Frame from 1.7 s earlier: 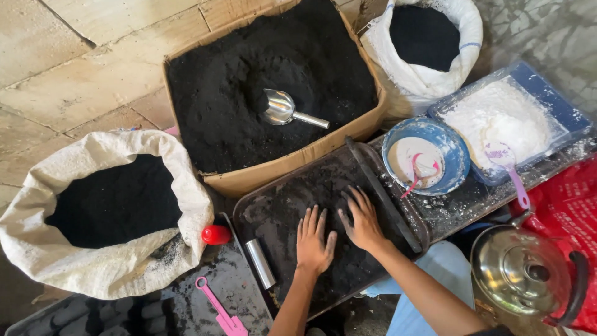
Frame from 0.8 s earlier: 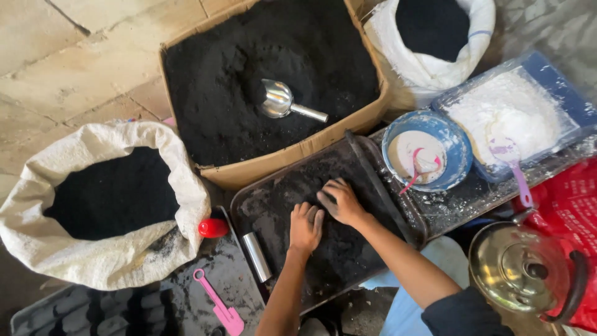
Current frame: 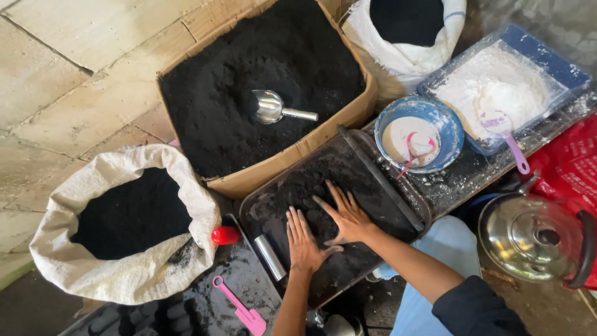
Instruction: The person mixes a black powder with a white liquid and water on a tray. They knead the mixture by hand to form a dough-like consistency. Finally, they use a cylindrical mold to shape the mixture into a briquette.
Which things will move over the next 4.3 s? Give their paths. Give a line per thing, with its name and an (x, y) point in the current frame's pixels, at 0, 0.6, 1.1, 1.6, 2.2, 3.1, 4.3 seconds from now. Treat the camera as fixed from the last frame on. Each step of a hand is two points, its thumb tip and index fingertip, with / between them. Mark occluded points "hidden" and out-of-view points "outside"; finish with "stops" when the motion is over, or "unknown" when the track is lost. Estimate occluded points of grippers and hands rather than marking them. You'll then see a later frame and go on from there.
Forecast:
damp black powder mixture: (319, 215) (315, 202) (319, 202) (311, 214) (312, 204) (312, 203) (314, 195)
left hand: (343, 252)/(301, 212) (330, 229)/(312, 198) (323, 226)/(313, 203) (299, 246)/(289, 229) (320, 228)/(297, 215) stops
right hand: (328, 246)/(314, 199) (311, 195)/(318, 197) (311, 192)/(318, 196) (302, 246)/(300, 212) (307, 220)/(308, 205) (317, 215)/(312, 203) (324, 212)/(324, 183)

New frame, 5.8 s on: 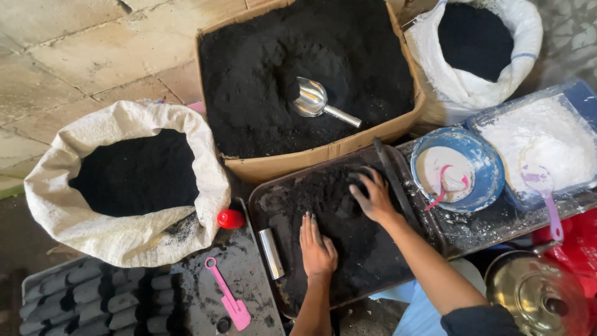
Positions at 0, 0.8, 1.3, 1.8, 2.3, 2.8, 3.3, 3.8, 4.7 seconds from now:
damp black powder mixture: (336, 201) (327, 206) (332, 204) (319, 207) (322, 208) (326, 204) (313, 207) (319, 205) (327, 217)
left hand: (323, 238)/(313, 218) (322, 234)/(313, 218) (323, 234)/(315, 217) (323, 234)/(314, 218) (323, 236)/(315, 219) (324, 235)/(315, 220) (323, 235)/(314, 220) (322, 235)/(314, 219) (314, 216)/(315, 203)
right hand: (349, 190)/(350, 179) (324, 219)/(329, 214) (329, 206)/(335, 196) (314, 202)/(316, 193) (327, 226)/(326, 207) (326, 205)/(330, 193) (311, 213)/(309, 199) (312, 198)/(324, 204) (326, 223)/(323, 207)

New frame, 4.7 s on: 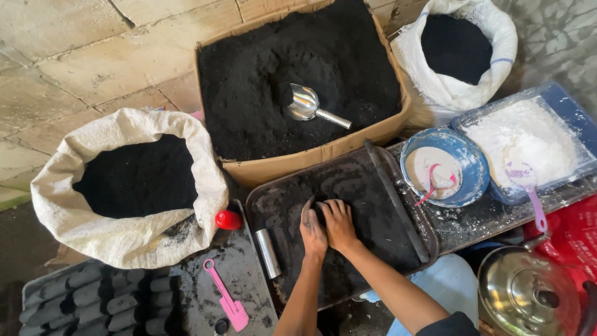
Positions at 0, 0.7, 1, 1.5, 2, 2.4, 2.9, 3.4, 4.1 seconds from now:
shiny metal cylindrical mold: (268, 253) (268, 253) (268, 253) (268, 246) (300, 250) (293, 250) (297, 262) (287, 289) (277, 284)
damp black powder mixture: (322, 213) (331, 223) (323, 223) (317, 227) (331, 228) (328, 227) (332, 224) (321, 217) (323, 211)
left hand: (308, 211)/(310, 199) (314, 235)/(314, 223) (309, 235)/(306, 221) (284, 245)/(272, 228) (307, 253)/(296, 237) (304, 255)/(283, 239) (285, 275)/(302, 245) (301, 316)/(291, 266) (294, 279)/(282, 266)
right hand: (321, 220)/(317, 204) (349, 224)/(345, 210) (323, 224)/(325, 205) (331, 228)/(335, 212) (344, 230)/(348, 214) (334, 247)/(342, 218) (347, 240)/(355, 215) (301, 258)/(290, 238) (293, 260)/(285, 236)

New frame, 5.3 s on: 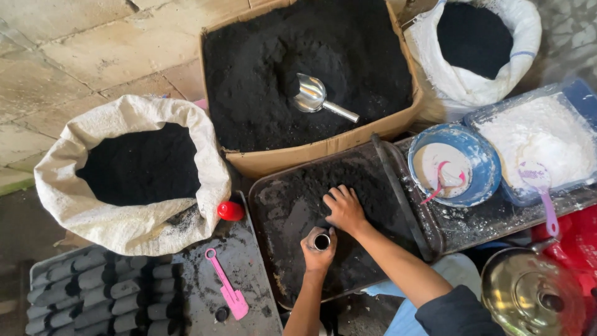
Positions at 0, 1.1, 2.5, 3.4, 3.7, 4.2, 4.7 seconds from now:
right hand: (326, 209)/(330, 203) (337, 200)/(341, 200) (376, 189)/(371, 205) (348, 199)/(350, 200) (357, 183)/(354, 198) (369, 184)/(363, 197) (340, 206)/(348, 196)

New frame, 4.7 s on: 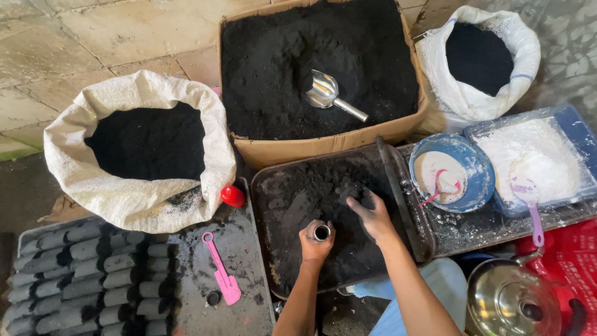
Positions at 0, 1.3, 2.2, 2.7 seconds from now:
right hand: (343, 199)/(350, 191) (328, 237)/(323, 239) (330, 235)/(324, 235) (328, 233)/(328, 234)

